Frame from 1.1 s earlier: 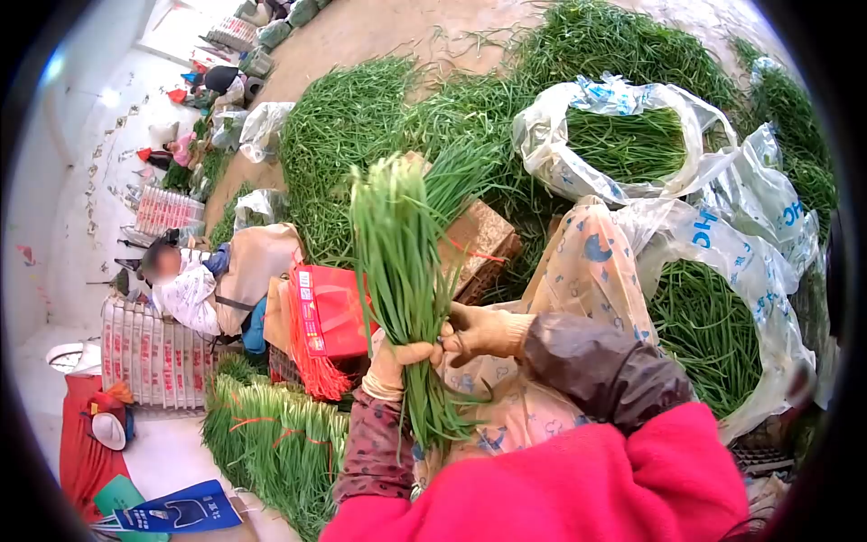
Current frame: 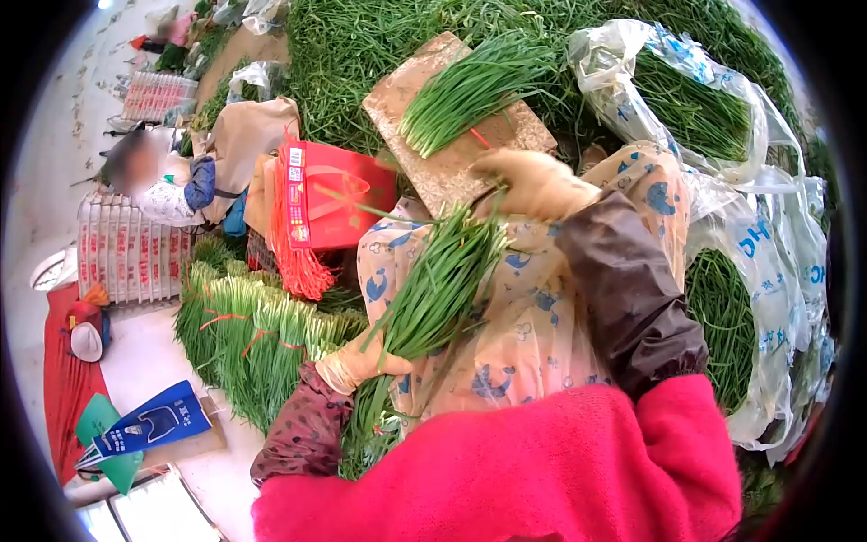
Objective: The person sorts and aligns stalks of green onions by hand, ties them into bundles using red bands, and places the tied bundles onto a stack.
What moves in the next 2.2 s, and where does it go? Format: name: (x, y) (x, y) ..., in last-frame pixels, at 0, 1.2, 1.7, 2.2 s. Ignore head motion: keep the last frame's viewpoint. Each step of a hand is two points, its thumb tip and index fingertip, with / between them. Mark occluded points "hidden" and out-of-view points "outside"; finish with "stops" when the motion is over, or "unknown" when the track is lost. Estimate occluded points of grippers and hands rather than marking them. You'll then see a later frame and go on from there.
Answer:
large loose bunch of green onions: (431, 291) (410, 272) (412, 274) (415, 276)
stray green onion leaves: hidden (493, 182) (530, 156) (531, 171)
left hand: (412, 368)/(418, 308) (398, 357)/(397, 326) (400, 364)/(409, 337) (401, 360)/(416, 336)
right hand: (483, 206)/(479, 168) (488, 210)/(491, 165) (514, 169)/(514, 159) (543, 151)/(550, 142)

